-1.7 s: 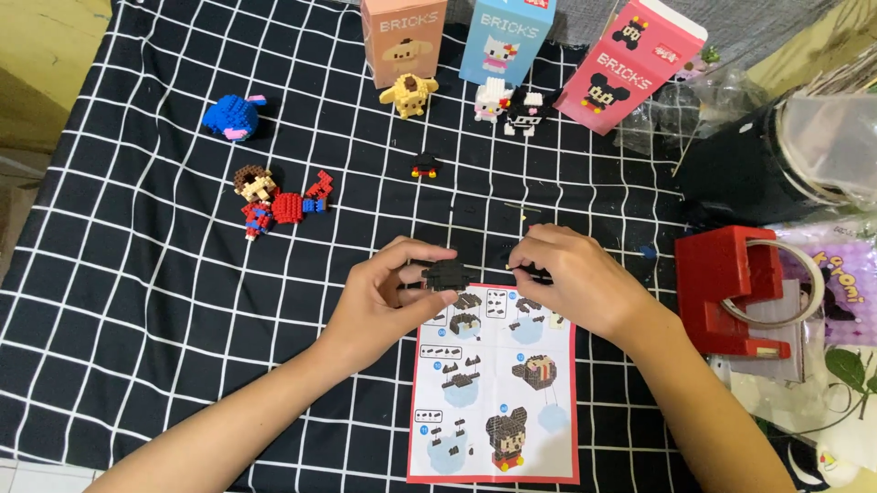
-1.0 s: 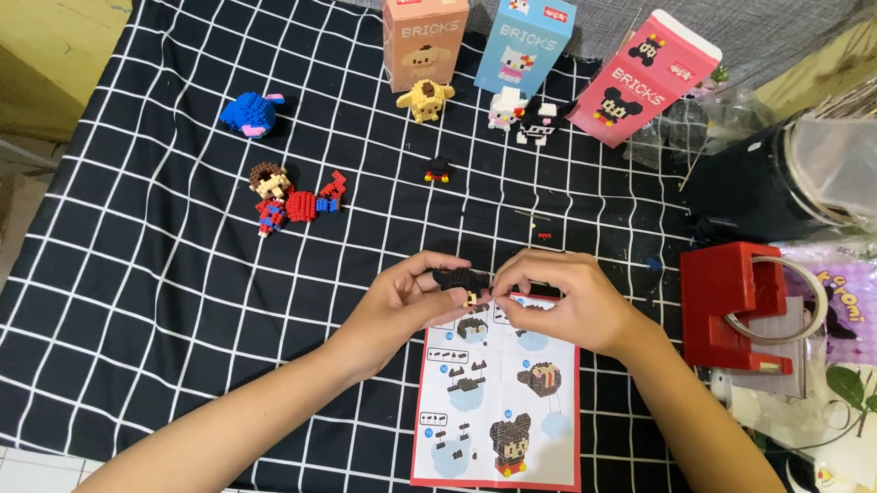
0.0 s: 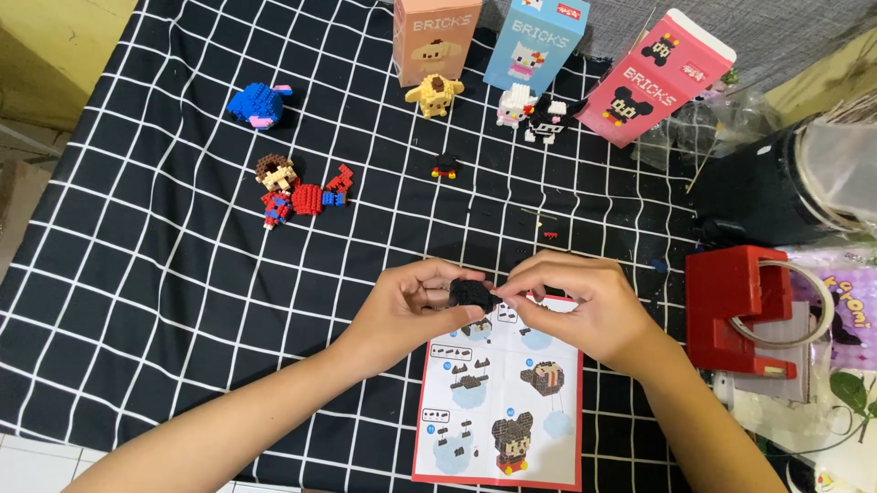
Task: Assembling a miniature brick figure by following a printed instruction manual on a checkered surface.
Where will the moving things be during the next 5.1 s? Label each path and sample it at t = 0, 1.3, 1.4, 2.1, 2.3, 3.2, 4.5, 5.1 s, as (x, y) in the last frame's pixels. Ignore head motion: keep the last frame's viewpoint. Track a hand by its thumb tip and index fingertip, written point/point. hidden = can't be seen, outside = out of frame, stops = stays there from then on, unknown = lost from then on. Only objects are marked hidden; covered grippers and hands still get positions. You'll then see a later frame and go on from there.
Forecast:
black brick figure head: (471, 293) (471, 285) (473, 286) (490, 296) (490, 310) (495, 318) stops
left hand: (477, 316)/(483, 281) (475, 294)/(481, 274) (477, 298)/(484, 275) (496, 321)/(495, 295) (495, 336)/(503, 293) (491, 341)/(513, 298) (490, 343)/(508, 302) (492, 341)/(506, 304)
right hand: (511, 298)/(498, 296) (505, 290)/(492, 275) (507, 287)/(496, 275) (607, 306)/(604, 269) (598, 308)/(580, 272) (624, 278)/(625, 253) (601, 307)/(601, 282) (604, 298)/(604, 274)

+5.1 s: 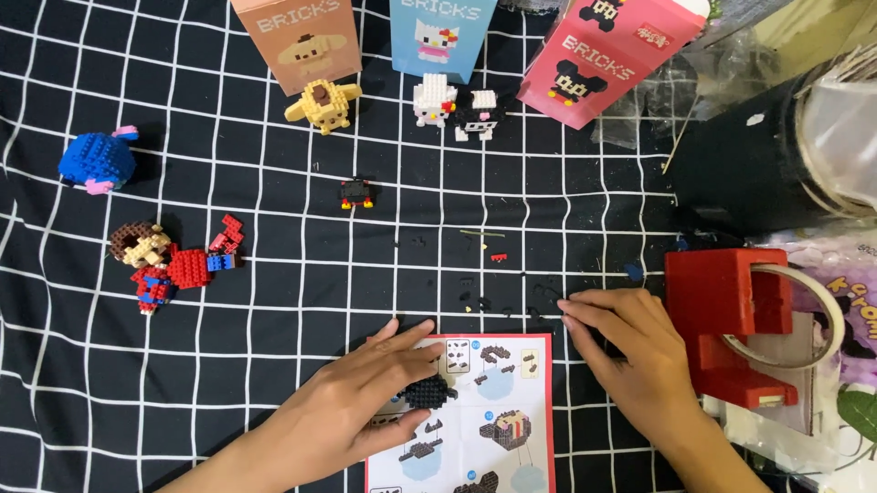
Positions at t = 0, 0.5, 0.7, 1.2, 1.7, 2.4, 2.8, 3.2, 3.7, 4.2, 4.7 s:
black brick figure head: (428, 393) (427, 392) (427, 391) (426, 389) (420, 392) (412, 387) (412, 389) (411, 390) (412, 387) (417, 381) (414, 380)
left hand: (428, 420)/(441, 371) (428, 420)/(438, 372) (428, 419)/(436, 373) (424, 420)/(437, 358) (419, 422)/(433, 367) (416, 414)/(421, 370) (418, 415)/(423, 372) (415, 415)/(423, 372) (416, 412)/(413, 375) (414, 401)/(405, 387) (399, 392)/(398, 376)
right hand: (568, 327)/(563, 301) (556, 346)/(544, 318) (553, 340)/(543, 321) (545, 338)/(543, 320) (545, 336)/(547, 315) (545, 330)/(543, 327) (544, 328)/(544, 327) (545, 327)/(544, 327) (546, 326)/(542, 326) (532, 321)/(522, 316) (463, 307)/(456, 308)

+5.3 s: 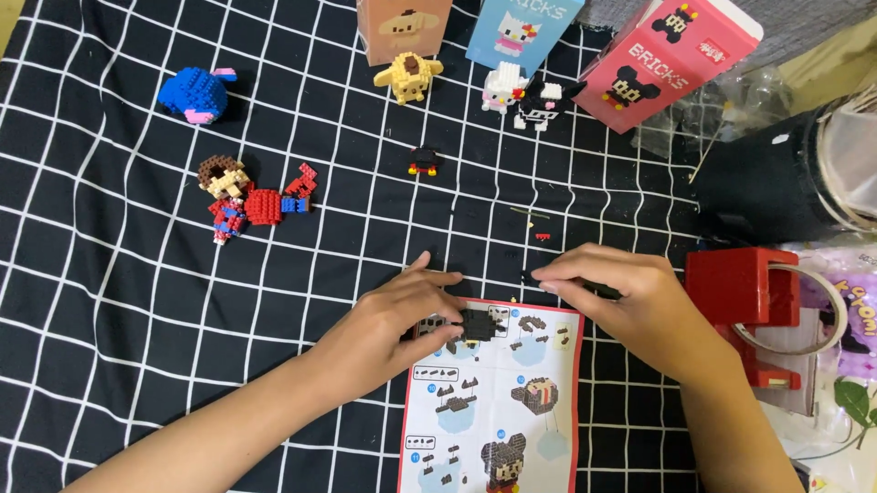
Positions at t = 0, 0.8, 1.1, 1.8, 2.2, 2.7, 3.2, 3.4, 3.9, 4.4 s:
black brick figure head: (477, 326) (468, 331) (464, 330) (465, 329) (465, 331) (461, 336) (462, 337) (474, 333) (466, 336) (458, 343)
tiny black brick: (529, 275) (462, 325) hidden hidden hidden hidden hidden hidden hidden hidden
right hand: (550, 296)/(534, 278) (487, 338)/(464, 327) (477, 342)/(477, 339) (487, 342)/(470, 336) (480, 342)/(476, 327) (471, 332)/(461, 335) (477, 331)/(464, 319) (499, 329)/(476, 303) (482, 340)/(471, 328) (477, 338)/(472, 344)

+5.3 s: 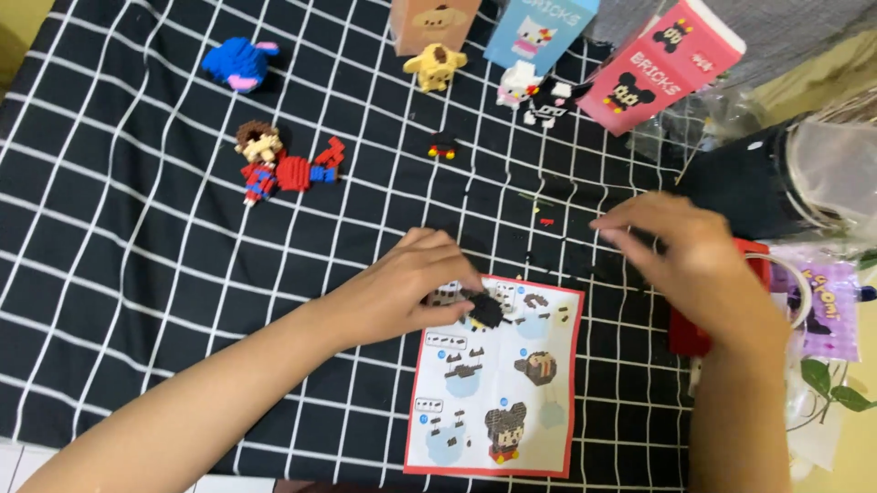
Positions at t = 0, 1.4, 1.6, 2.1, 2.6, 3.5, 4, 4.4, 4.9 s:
tiny black brick: hidden hidden hidden (563, 263) (563, 262) (509, 301) (503, 302) (503, 298) (510, 293)
left hand: (471, 312)/(477, 297) (479, 318)/(479, 301) (478, 329)/(479, 298) (477, 325)/(484, 292) (474, 325)/(476, 295) (469, 316)/(487, 287) (479, 321)/(482, 286) stops
right hand: (600, 244)/(595, 230) (549, 273)/(543, 284) (549, 273)/(546, 278) (561, 268)/(562, 268) (573, 271)/(562, 267) (522, 312)/(510, 306) (517, 296)/(527, 316) (515, 300)/(512, 312) (518, 297)/(511, 305)

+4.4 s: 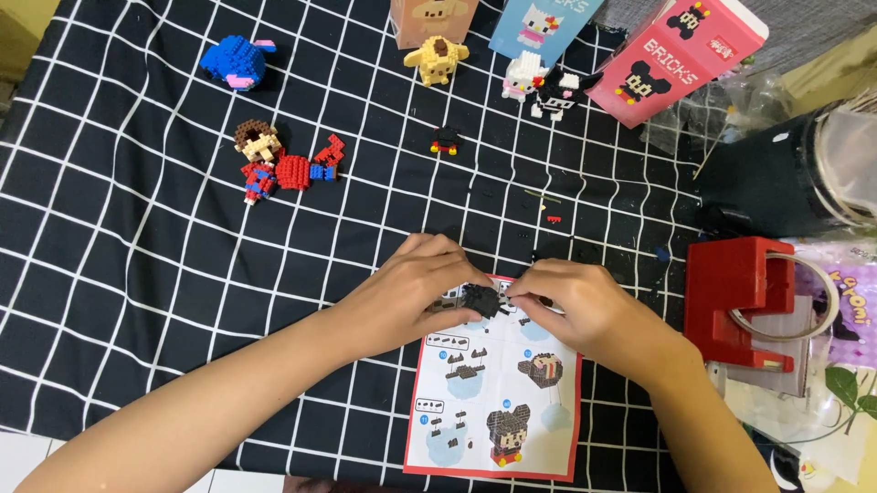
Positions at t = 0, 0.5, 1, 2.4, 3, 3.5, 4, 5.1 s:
right hand: (520, 299)/(516, 312) (522, 296)/(515, 304) (509, 306)/(496, 309) (503, 322)/(482, 301) (499, 320)/(462, 286) (498, 317)/(467, 281) (510, 313)/(505, 305) (511, 329)/(498, 313)

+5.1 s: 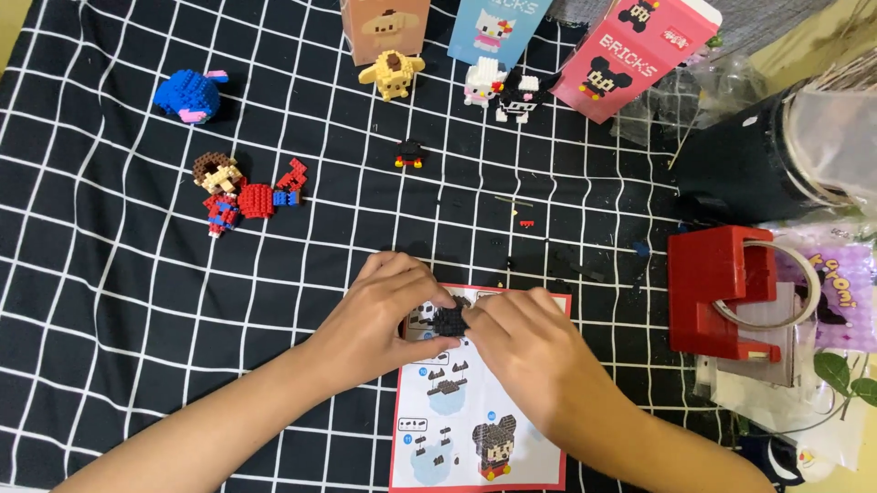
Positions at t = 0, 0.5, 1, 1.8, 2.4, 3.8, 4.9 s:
black brick figure head: (449, 319) (454, 305) (458, 334) (465, 337) (463, 326) stops
left hand: (457, 349)/(452, 307) (457, 332)/(459, 290) (454, 361)/(483, 304) (462, 366)/(478, 320) (461, 358)/(476, 309) (461, 354)/(475, 306) (460, 363)/(475, 308)

